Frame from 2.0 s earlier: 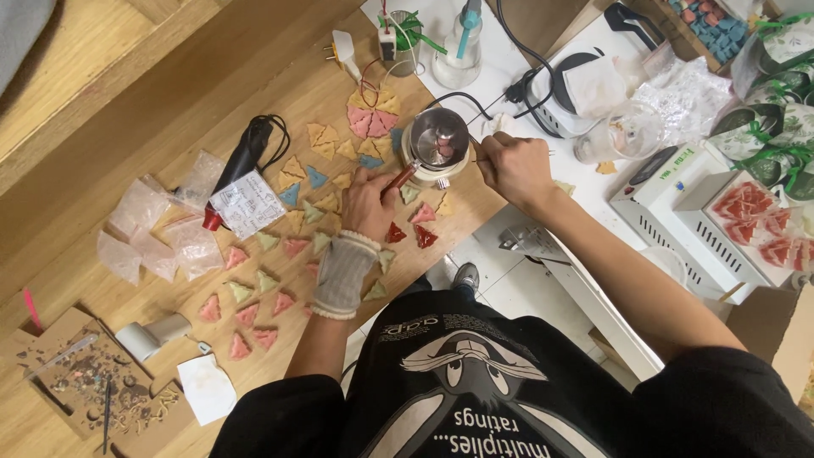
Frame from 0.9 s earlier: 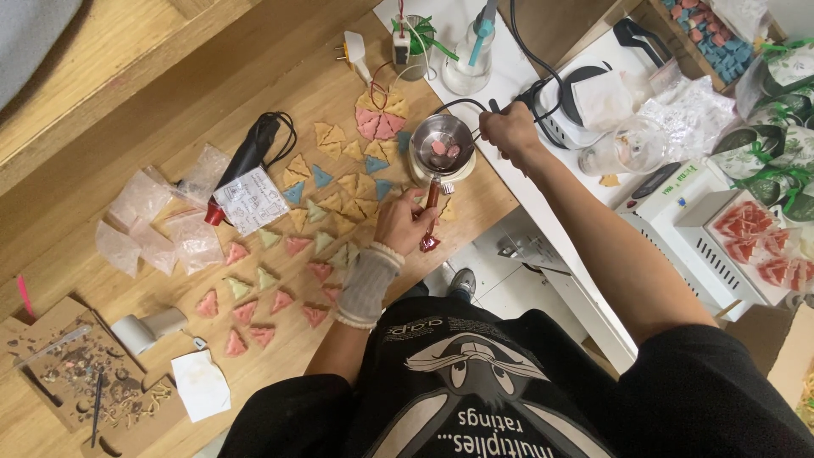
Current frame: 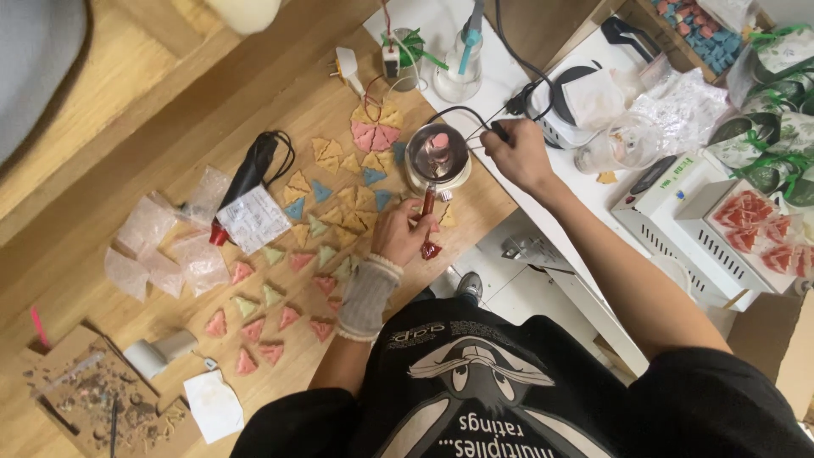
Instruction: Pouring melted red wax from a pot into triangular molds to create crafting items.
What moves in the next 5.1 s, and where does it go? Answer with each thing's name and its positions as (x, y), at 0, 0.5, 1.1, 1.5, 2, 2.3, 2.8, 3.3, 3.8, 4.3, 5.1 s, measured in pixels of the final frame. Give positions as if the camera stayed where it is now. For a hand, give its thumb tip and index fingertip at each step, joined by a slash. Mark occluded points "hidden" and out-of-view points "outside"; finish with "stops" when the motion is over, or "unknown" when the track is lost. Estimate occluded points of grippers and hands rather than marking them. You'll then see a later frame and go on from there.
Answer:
small steel pot with reddish wooden handle: (436, 153) (483, 149) (483, 149) (483, 149) (431, 151) stops
black-handled metal wire spoon: (473, 137) (776, 92) (794, 31) (625, 50) (464, 155) (458, 166) (455, 177) (438, 183) (448, 181) (434, 184) (440, 177)
small pink wax piece: (440, 141) (736, 79) hidden hidden hidden hidden hidden hidden hidden hidden hidden
left hand: (436, 219)/(425, 208) (446, 179)/(435, 167) (469, 199)/(458, 186) (431, 201)/(419, 190) (414, 223)/(399, 212) (426, 210)/(406, 192) (396, 196)/(399, 179) (388, 187)/(391, 170) stops
right hand: (487, 137)/(491, 147) outside/(800, 97) outside (676, 25)/(685, 49) (476, 161)/(477, 155) (481, 178)/(477, 168) (475, 196)/(473, 188) (457, 205)/(457, 194) (465, 202)/(465, 195) (453, 206)/(454, 199) (454, 194)/(455, 192)

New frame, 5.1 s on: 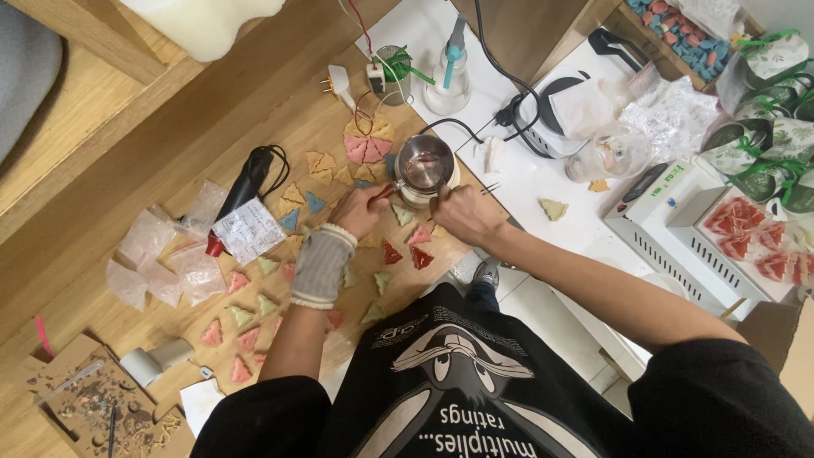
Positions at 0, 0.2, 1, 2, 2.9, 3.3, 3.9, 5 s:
black-handled metal wire spoon: (438, 188) (433, 196) (435, 194) (439, 198) (460, 173) (460, 167) (457, 162) (452, 188)
right hand: (452, 205)/(453, 203) (447, 221)/(452, 216) (444, 212)/(447, 206) (428, 231)/(446, 221) (471, 177)/(474, 180) (475, 165)/(479, 175) (467, 164)/(470, 173) (465, 188)/(466, 196)

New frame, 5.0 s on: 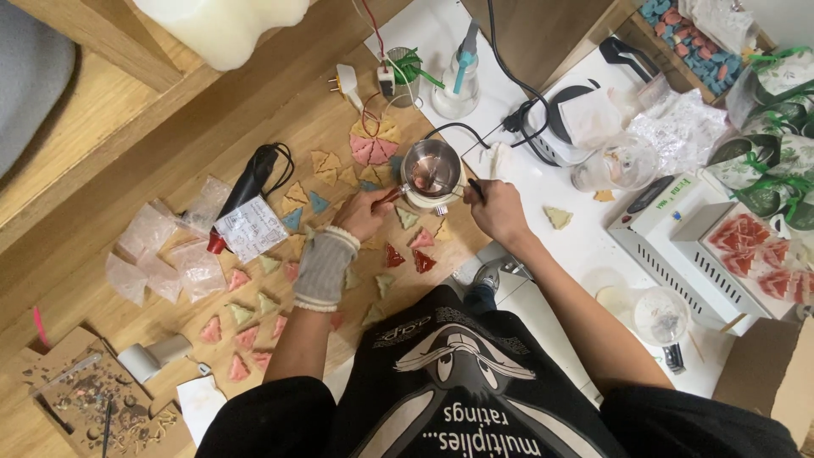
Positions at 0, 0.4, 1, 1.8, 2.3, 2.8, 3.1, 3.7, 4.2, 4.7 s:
right hand: (469, 190)/(470, 197) (469, 185)/(470, 196) (469, 184)/(472, 195) (473, 186)/(472, 194) (472, 185)/(473, 197) (469, 180)/(470, 196) (470, 168)/(466, 187) (461, 195)/(467, 208) (471, 181)/(476, 195) (464, 181)/(469, 199)

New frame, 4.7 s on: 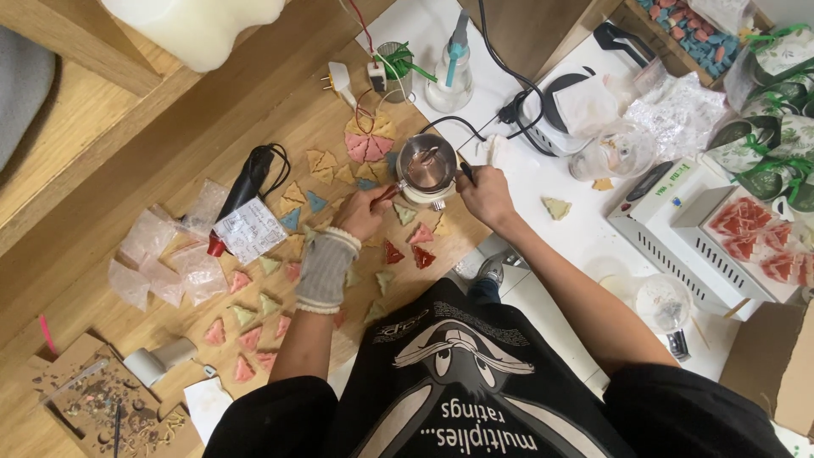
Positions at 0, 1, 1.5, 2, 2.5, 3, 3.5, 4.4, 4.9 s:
black-handled metal wire spoon: (453, 169) (452, 191) (441, 182) (448, 172) (455, 173) (461, 174) (442, 185) (455, 172) (455, 176)
right hand: (458, 175)/(464, 193) (463, 196)/(471, 203) (453, 193)/(460, 197) (461, 183)/(466, 187) (466, 181)/(470, 193) (474, 176)/(477, 190) (452, 193)/(464, 202) (464, 180)/(468, 191) (464, 181)/(464, 193)

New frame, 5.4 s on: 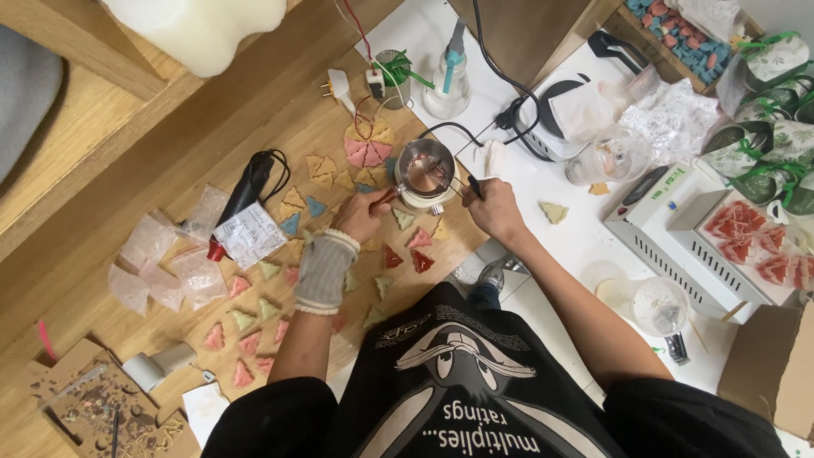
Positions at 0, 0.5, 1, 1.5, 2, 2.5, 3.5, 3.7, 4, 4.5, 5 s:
small steel pot with reddish wooden handle: (425, 168) (424, 168) (425, 169) (425, 168) (426, 169) (425, 168) (427, 166) (428, 167) (429, 167) (430, 163) (490, 151)
black-handled metal wire spoon: (457, 186) (456, 177) (449, 183) (456, 176) (460, 180) (459, 183) (455, 187) (455, 186) (455, 186) (455, 186) (518, 191)
left hand: (387, 205)/(394, 188) (387, 208)/(391, 191) (388, 207)/(392, 194) (388, 206)/(393, 190) (389, 206)/(395, 193) (388, 207)/(393, 190) (392, 205)/(393, 192) (393, 205)/(395, 190) (392, 208)/(394, 195) (395, 203)/(398, 190) (439, 192)/(440, 175)
right hand: (463, 188)/(466, 201) (469, 186)/(477, 196) (460, 186)/(466, 197) (464, 185)/(469, 197) (470, 185)/(472, 198) (471, 188)/(474, 202) (467, 185)/(478, 185) (478, 208)/(473, 209) (435, 207)/(440, 219) (437, 208)/(448, 207) (524, 207)/(525, 205)

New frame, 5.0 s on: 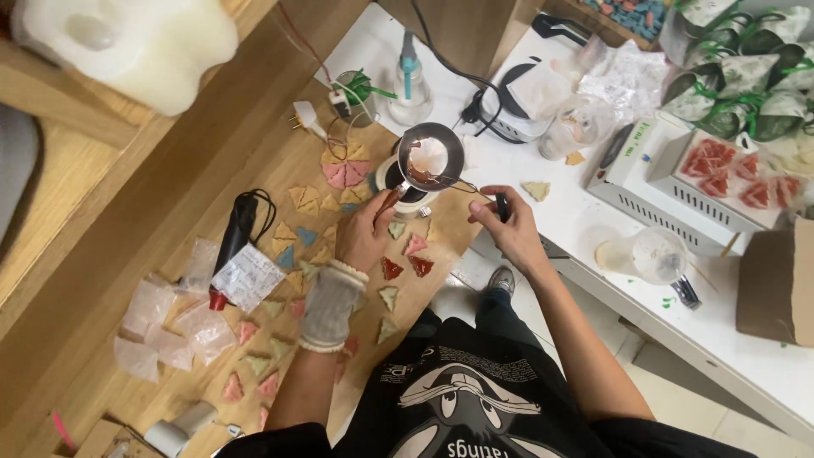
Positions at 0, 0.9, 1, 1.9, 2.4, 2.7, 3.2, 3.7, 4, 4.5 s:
small steel pot with reddish wooden handle: (430, 156) (738, 158) (764, 155) outside outside (813, 141) (813, 142) (804, 140) (812, 137) (795, 163)
black-handled metal wire spoon: (467, 187) (765, 170) (800, 165) outside outside outside outside outside outside outside
left hand: (391, 207)/(389, 190) (646, 192)/(651, 169) (666, 185)/(678, 163) (716, 148)/(745, 129) (705, 148)/(745, 132) (700, 149)/(740, 133) (696, 149)/(740, 133) (698, 148)/(729, 131) (707, 143)/(735, 127) (686, 166)/(721, 151)
right hand: (474, 202)/(478, 199) (790, 188)/(798, 172) outside outside outside outside outside outside outside outside

